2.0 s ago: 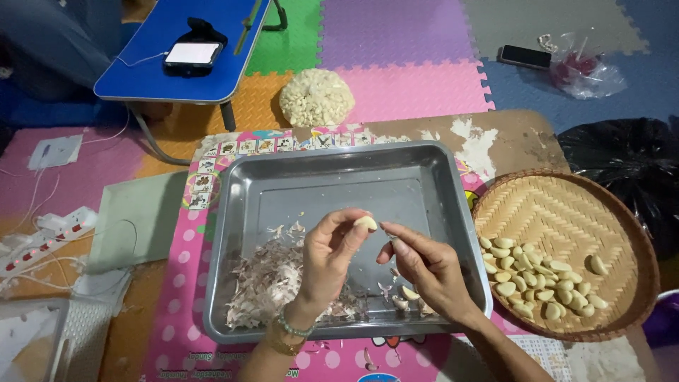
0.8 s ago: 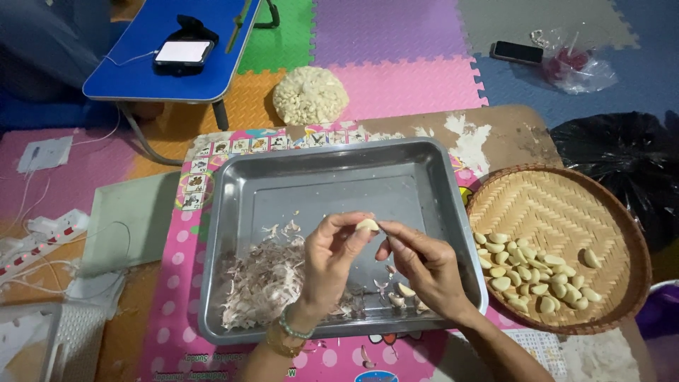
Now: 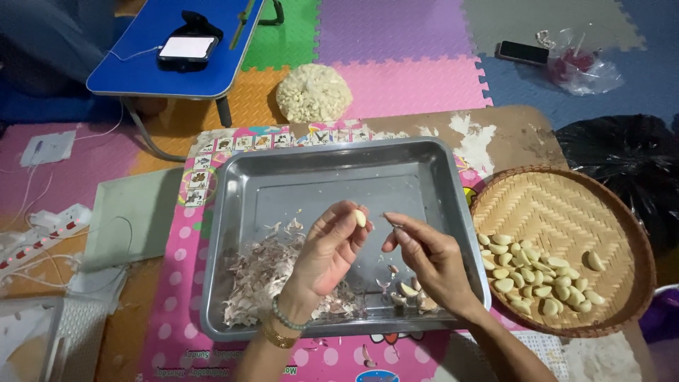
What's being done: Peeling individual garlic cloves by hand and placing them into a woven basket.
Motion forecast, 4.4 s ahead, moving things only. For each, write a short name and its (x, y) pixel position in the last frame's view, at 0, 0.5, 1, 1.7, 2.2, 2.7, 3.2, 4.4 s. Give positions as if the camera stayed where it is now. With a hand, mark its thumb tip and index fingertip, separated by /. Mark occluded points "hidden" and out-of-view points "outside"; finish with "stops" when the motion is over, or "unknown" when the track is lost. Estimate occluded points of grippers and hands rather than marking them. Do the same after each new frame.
small black-handled knife: (398, 229) (386, 236) (386, 237) (385, 239) (385, 239) (385, 238) (385, 237) (396, 227)
left hand: (351, 218)/(354, 207) (360, 230)/(361, 209) (361, 235)/(363, 212) (369, 240)/(365, 207) (368, 241)/(364, 207) (362, 237)/(359, 199) (369, 238)/(363, 201) (364, 237)/(366, 214)
right hand: (400, 237)/(386, 216) (386, 248)/(380, 219) (387, 250)/(378, 228) (387, 251)/(379, 224) (390, 248)/(380, 227) (402, 241)/(393, 218) (390, 248)/(381, 220) (396, 241)/(391, 218)

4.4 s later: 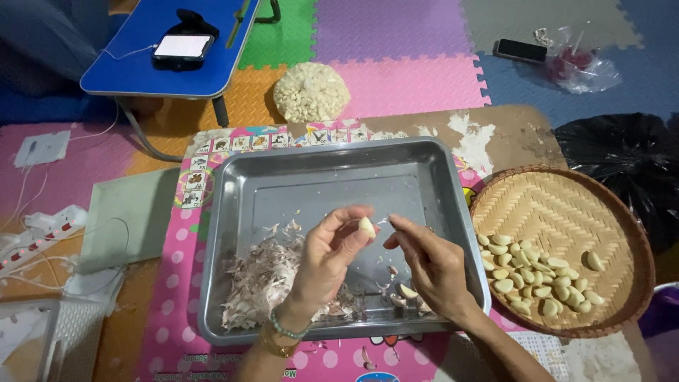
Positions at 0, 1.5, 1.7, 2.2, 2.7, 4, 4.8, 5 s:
peeled garlic clove: (367, 227) (370, 225) (370, 224) (378, 235) hidden (371, 226) (379, 232) (415, 244)
small black-handled knife: (397, 228) (390, 239) (405, 234) (408, 232) (416, 247) (412, 244) (431, 236) (441, 251)
left hand: (364, 238)/(366, 215) (363, 234)/(369, 212) (367, 237)/(368, 209) (380, 251)/(378, 228) (390, 263)/(386, 235) (366, 235)/(371, 217) (370, 231)/(376, 235) (405, 238)/(404, 245)
right hand: (397, 242)/(392, 218) (392, 251)/(386, 222) (399, 244)/(392, 220) (406, 239)/(394, 219) (392, 255)/(391, 244) (392, 250)/(388, 226) (407, 244)/(405, 227) (413, 259)/(415, 240)

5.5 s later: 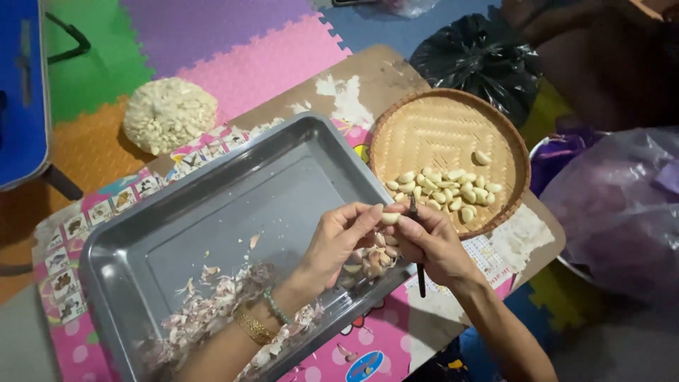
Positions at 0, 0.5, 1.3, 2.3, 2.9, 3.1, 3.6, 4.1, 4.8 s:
peeled garlic clove: (389, 219) (405, 214) (334, 246) (307, 235) (313, 230) (310, 233) (302, 237) stops
small black-handled knife: (416, 236) (429, 234) (383, 249) (352, 229) (346, 218) (341, 222) (346, 218) (345, 219) (344, 226)
left hand: (382, 210)/(388, 222) (410, 219)/(405, 206) (324, 246)/(331, 238) (298, 235)/(305, 226) (290, 236)/(295, 218) (303, 243)/(305, 228) (292, 243)/(295, 233) (298, 250)/(286, 230) (299, 238)/(301, 232)
right hand: (404, 219)/(391, 210) (417, 216)/(409, 209) (362, 237)/(364, 246) (326, 238)/(330, 234) (313, 243)/(317, 227) (309, 246)/(317, 235) (312, 247)/(318, 227) (313, 248)/(316, 226) (318, 246)/(313, 234)

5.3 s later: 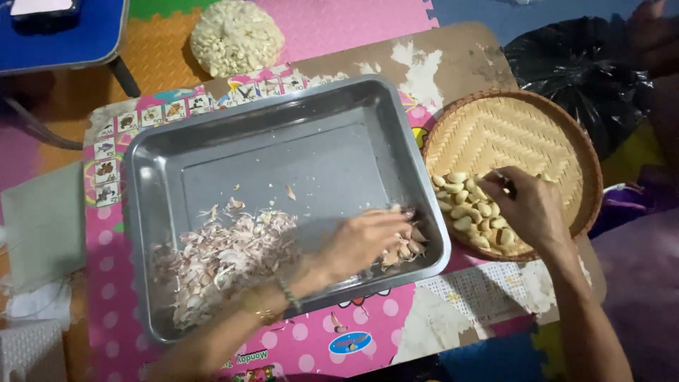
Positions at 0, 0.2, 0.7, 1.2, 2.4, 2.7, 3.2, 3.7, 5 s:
small black-handled knife: (509, 189) (513, 189) (506, 206) (407, 200) (417, 231) (390, 221) (333, 199) (361, 199) (360, 180)
bunch of unpeeled garlic cloves: (401, 245) (407, 239) (365, 208) (329, 216) stops
garlic clove with papery skin: hidden hidden hidden hidden (323, 187) (313, 190) (309, 195) (314, 210) (295, 192)
left hand: (395, 246)/(403, 238) (417, 260)/(424, 237) (371, 210)/(375, 203) (328, 232)/(335, 221) (324, 201)/(325, 178) (317, 206)/(314, 184) (316, 214)/(314, 183) (324, 224)/(330, 214) (298, 199)/(306, 177)
right hand: (482, 188)/(490, 183) (498, 191)/(505, 174) (482, 199)/(484, 190) (395, 206)/(390, 192) (367, 238)/(356, 229) (345, 208)/(335, 186) (317, 205)/(315, 194) (326, 205)/(335, 201) (334, 187)/(343, 204)

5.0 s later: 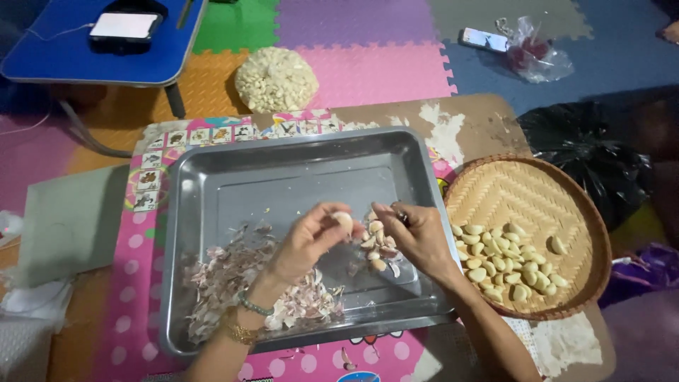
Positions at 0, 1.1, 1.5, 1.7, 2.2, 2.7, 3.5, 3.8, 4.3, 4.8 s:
small black-handled knife: (403, 218) (379, 215) (373, 213) (371, 211) (368, 222) (366, 226) (373, 224) (373, 226) (368, 224) (382, 251)
left hand: (345, 228)/(353, 208) (342, 219)/(337, 213) (345, 216)/(341, 210) (344, 217)/(339, 211) (343, 221)/(338, 211) (349, 227)/(340, 220) (357, 223)/(348, 221) (355, 223)/(354, 227) (355, 222)/(347, 220) (357, 224)/(346, 220)
right hand: (378, 221)/(384, 237) (372, 230)/(363, 199) (366, 229)/(361, 202) (369, 223)/(360, 201) (369, 231)/(358, 209) (368, 237)/(357, 215) (370, 234)/(362, 212) (371, 233)/(362, 214) (369, 230)/(360, 214) (378, 224)/(365, 211)

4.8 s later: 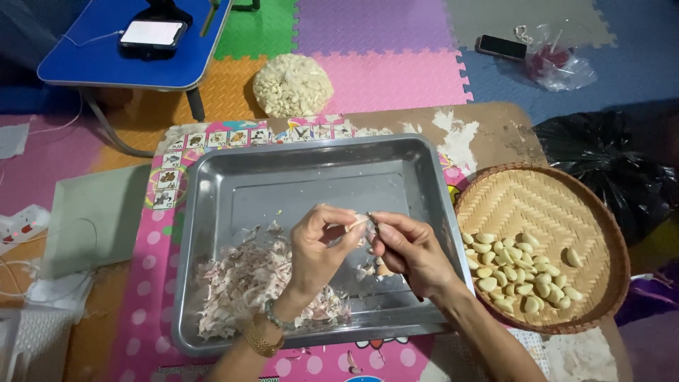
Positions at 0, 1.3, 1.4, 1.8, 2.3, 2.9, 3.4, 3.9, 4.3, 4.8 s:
small black-handled knife: (390, 255) (402, 251) (412, 245) (406, 240) (393, 224) (379, 228) (376, 229) (375, 231) (376, 231) (382, 240)
garlic clove with papery skin: (356, 223) (339, 217) (338, 213) (342, 219) (347, 220) (350, 222) (352, 223) (356, 224) (356, 223) (350, 215)
left hand: (365, 228)/(354, 223) (352, 221)/(344, 214) (348, 220)/(340, 213) (353, 223)/(344, 217) (356, 225)/(347, 220) (359, 228)/(351, 219) (360, 228)/(352, 220) (359, 230)/(356, 230) (359, 228)/(359, 229) (352, 218)/(346, 207)
right hand: (387, 228)/(373, 214) (395, 216)/(381, 218) (405, 213)/(391, 212) (392, 224)/(391, 202) (381, 233)/(386, 209) (384, 235)/(374, 211) (381, 237)/(370, 217) (382, 233)/(370, 218) stops

